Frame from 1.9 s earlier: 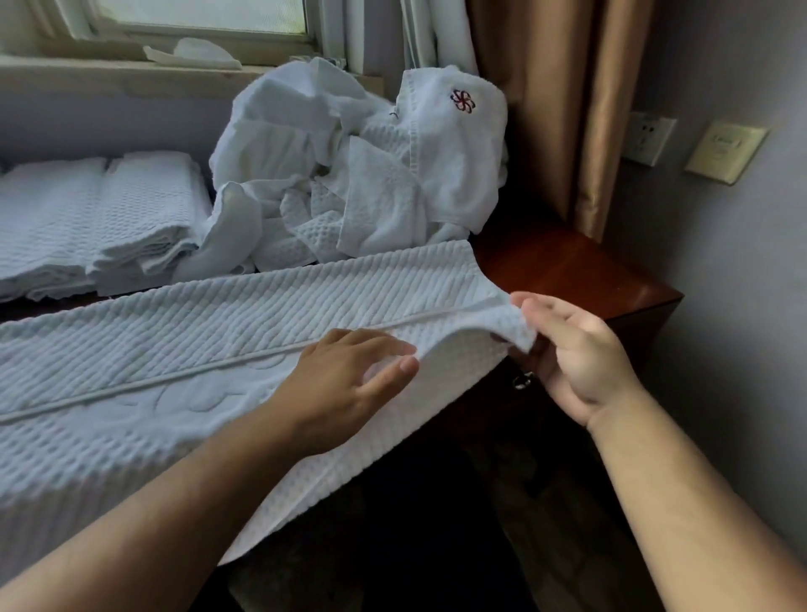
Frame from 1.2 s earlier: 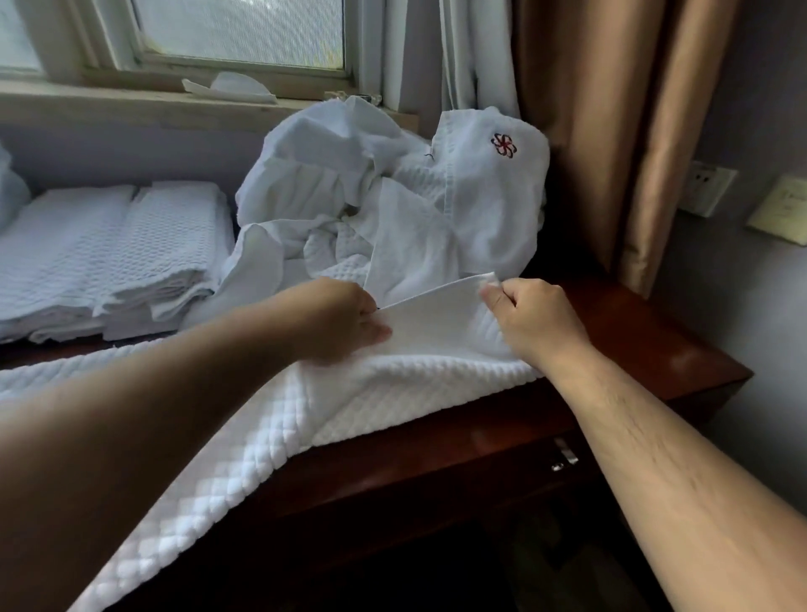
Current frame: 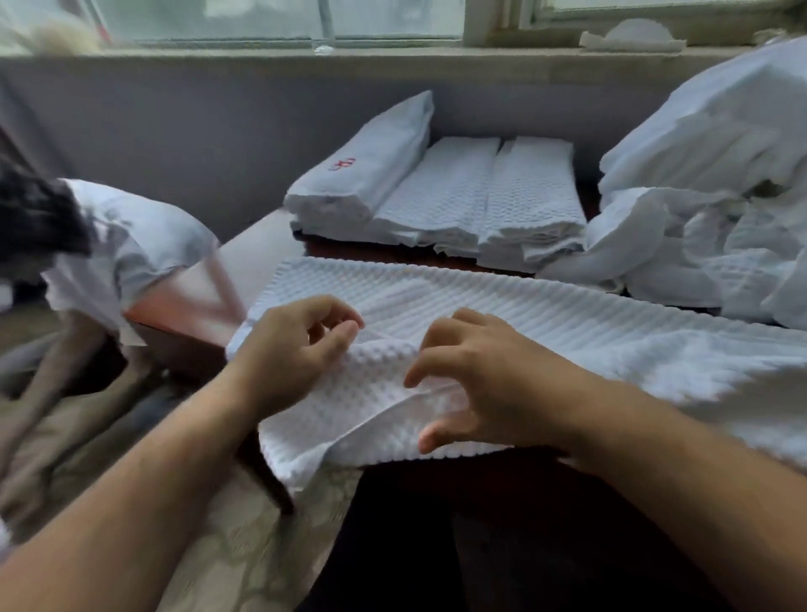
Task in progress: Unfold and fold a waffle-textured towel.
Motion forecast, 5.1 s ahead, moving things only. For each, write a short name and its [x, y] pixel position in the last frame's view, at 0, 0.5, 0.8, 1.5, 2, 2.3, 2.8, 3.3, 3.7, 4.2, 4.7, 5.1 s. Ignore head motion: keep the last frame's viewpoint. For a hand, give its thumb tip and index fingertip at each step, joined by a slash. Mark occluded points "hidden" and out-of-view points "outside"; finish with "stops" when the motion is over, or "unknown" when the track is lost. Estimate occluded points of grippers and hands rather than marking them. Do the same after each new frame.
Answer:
white waffle-textured towel: [555, 353] [450, 340] [484, 328] [470, 329] [472, 342] [481, 348] [554, 358] [579, 385] [607, 393] [606, 336] [619, 344] [587, 353]
left hand: [354, 325]/[361, 328] [253, 279]/[319, 321] [240, 317]/[294, 279] [295, 259]/[284, 286] [271, 287]/[257, 299] [295, 281]/[289, 257] [456, 348]/[445, 295] [679, 330]/[659, 305] [696, 308]/[672, 307] outside outside outside
right hand: [412, 447]/[398, 383] [406, 275]/[421, 280] [424, 258]/[437, 268] [430, 275]/[453, 285] [433, 261]/[445, 271] [443, 277]/[456, 271] [561, 295]/[600, 311] [787, 318]/outside [801, 323]/outside outside outside outside

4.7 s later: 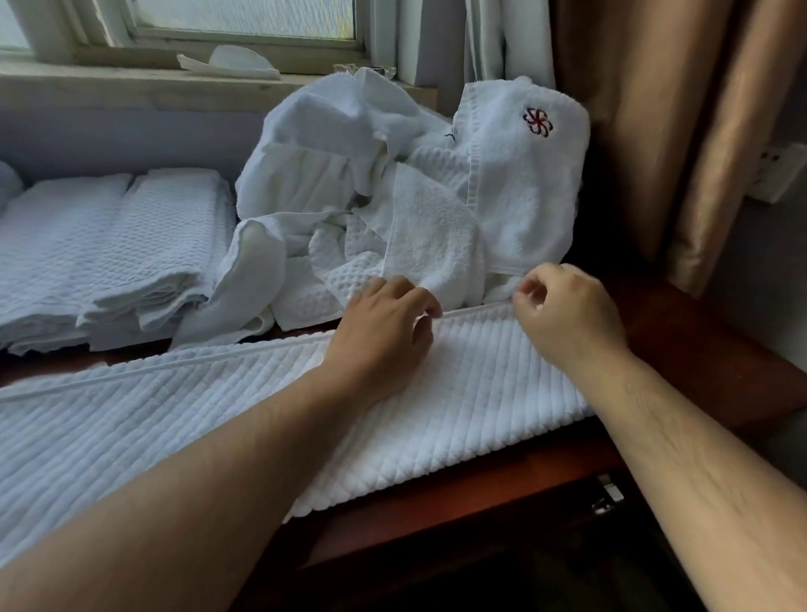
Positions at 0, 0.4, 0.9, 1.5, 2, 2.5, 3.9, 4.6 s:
white waffle-textured towel: [271, 385] [247, 406] [259, 414] [310, 442] [79, 453] outside outside outside
left hand: [427, 316]/[437, 306] [427, 379]/[418, 327] [423, 391]/[413, 336] [337, 305]/[369, 327] [52, 363]/[55, 381] outside outside outside
right hand: [518, 290]/[524, 293] [492, 333]/[496, 307] [622, 381]/[614, 383] [493, 326]/[500, 335] [96, 454]/[85, 430] outside [70, 428]/[166, 335] outside/[43, 466]

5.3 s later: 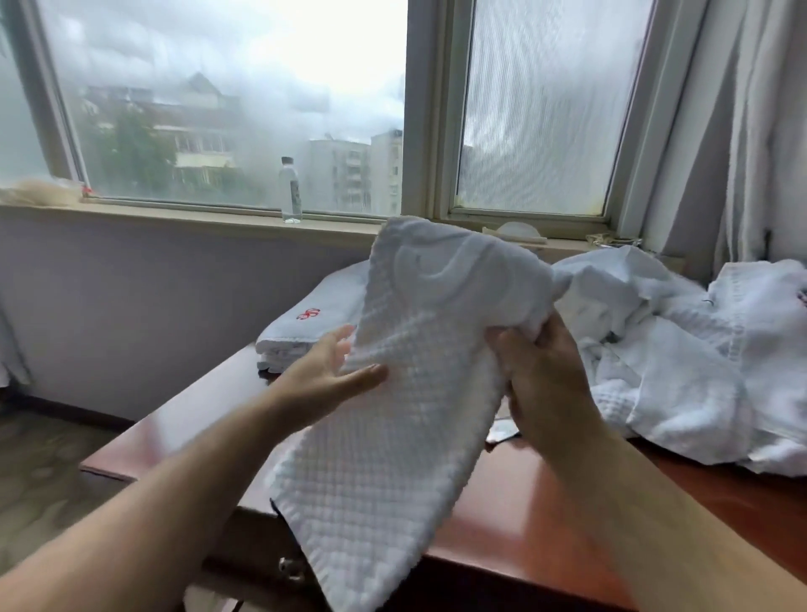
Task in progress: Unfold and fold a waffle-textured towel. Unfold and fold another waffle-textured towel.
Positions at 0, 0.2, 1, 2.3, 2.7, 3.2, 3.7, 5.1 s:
white waffle-textured towel: [410, 397] [454, 392] [422, 402] [393, 325] stops
white waffle-textured towel: [612, 404] [612, 404] [612, 404] [612, 404] [612, 404] [613, 398] [622, 382] [616, 458]
left hand: [389, 361]/[370, 327] [407, 350]/[414, 339] [388, 370]/[383, 350] [356, 327]/[349, 313] [525, 367]/[531, 358] [618, 422]/[605, 381] [596, 360]/[599, 372] [600, 394]/[595, 392]
right hand: [495, 338]/[491, 310] [501, 293]/[500, 274] [450, 360]/[450, 345] [459, 303]/[459, 303] [618, 353]/[610, 353] [657, 403]/[651, 393] [682, 385]/[667, 412] [671, 376]/[637, 390]

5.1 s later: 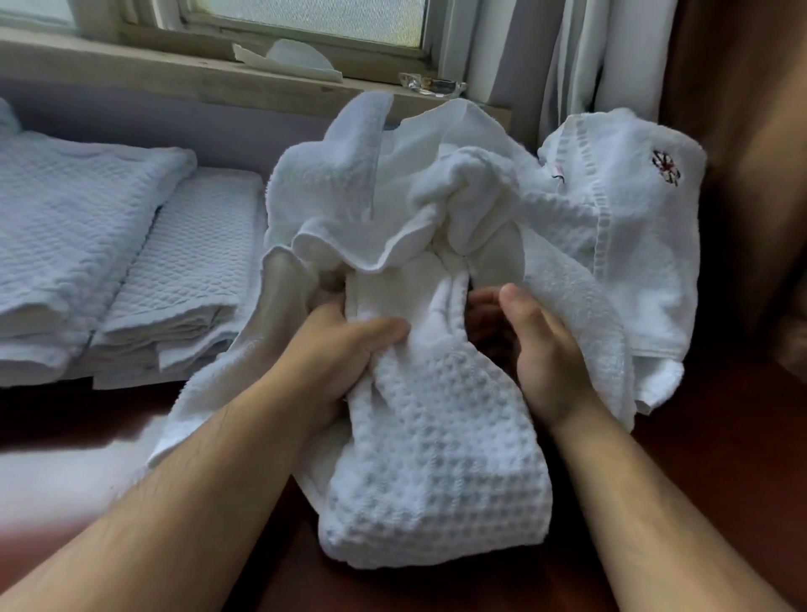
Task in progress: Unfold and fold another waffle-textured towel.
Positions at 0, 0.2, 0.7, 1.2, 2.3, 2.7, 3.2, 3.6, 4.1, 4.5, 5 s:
white waffle-textured towel: [429, 423] [433, 414] [414, 399] [419, 392] [449, 444] [463, 433] [435, 482] outside outside [496, 601] outside
small plain white cloth: [353, 196] [353, 196] [356, 173] [281, 200] stops
left hand: [407, 328]/[402, 322] [404, 331]/[408, 312] [399, 348]/[420, 329] [372, 287]/[397, 260] [409, 308]/[441, 314] [406, 314]/[406, 325] [375, 255]/[394, 257] [473, 198]/[494, 214] [414, 446]/[398, 429] [392, 299]/[386, 349] [386, 418]/[369, 318]
right hand: [501, 290]/[457, 312] [498, 233]/[458, 244] [406, 179]/[421, 164] [447, 187]/[462, 198] [492, 285]/[458, 317] [462, 232]/[429, 255] [500, 275]/[436, 312] [579, 330]/[419, 387] [685, 283]/[631, 290] [736, 371]/outside [389, 470]/[424, 418]

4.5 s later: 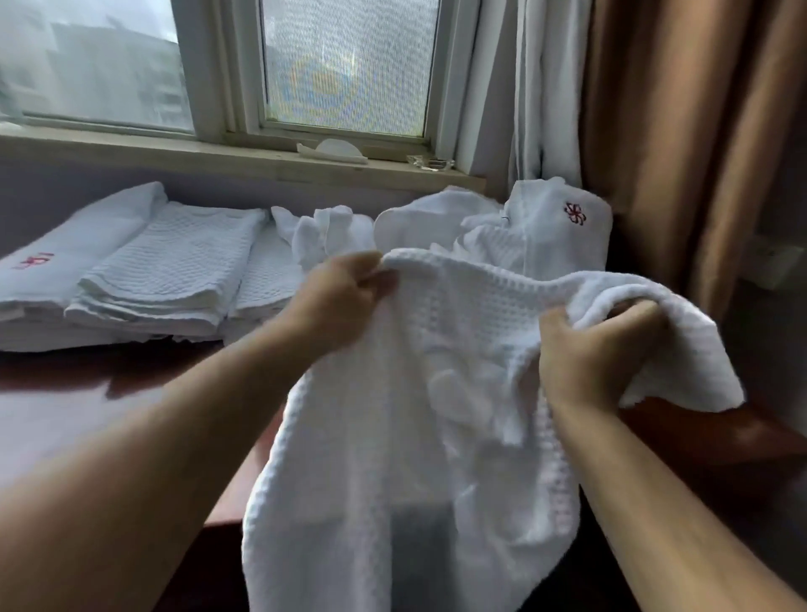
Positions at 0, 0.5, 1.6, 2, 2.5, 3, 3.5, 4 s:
white waffle-textured towel: [441, 410] [424, 467] [346, 467] [340, 469] [331, 453] [311, 453] [320, 456] [322, 459]
left hand: [393, 272]/[390, 292] [392, 349]/[383, 297] [252, 406]/[230, 411] [235, 392]/[234, 359] [173, 359]/[145, 328] [158, 352]/[160, 359] [205, 376]/[183, 337] [194, 378]/[154, 379]
right hand: [561, 309]/[607, 312] [395, 387]/[418, 368] [314, 344]/[328, 353] [310, 358]/[325, 375] [277, 360]/[307, 312] [291, 363]/[323, 315] [300, 354]/[318, 320] [300, 355]/[315, 323]

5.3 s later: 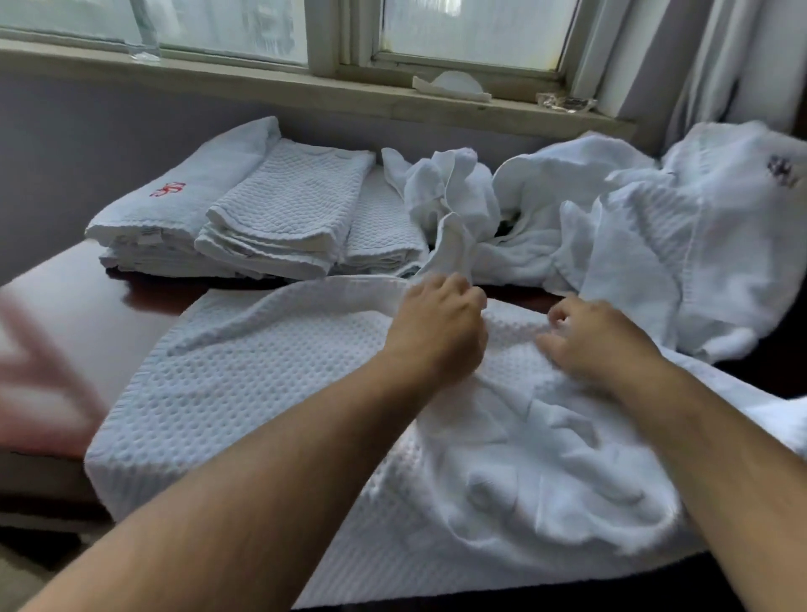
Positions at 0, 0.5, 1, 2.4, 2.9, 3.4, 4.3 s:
white waffle-textured towel: [460, 435] [488, 428] [495, 422] [520, 436] [513, 454] [504, 439] [558, 442]
left hand: [482, 317]/[480, 302] [515, 324]/[518, 296] [500, 308]/[514, 319] [548, 377]/[553, 327] [592, 405]/[585, 370] [566, 393]/[560, 348] [602, 360]/[606, 297]
right hand: [535, 333]/[549, 320] [556, 335]/[588, 335] [568, 295]/[570, 318] [667, 402]/[725, 422] [701, 392]/[722, 370] [728, 299]/[680, 355] [707, 321]/[704, 318]

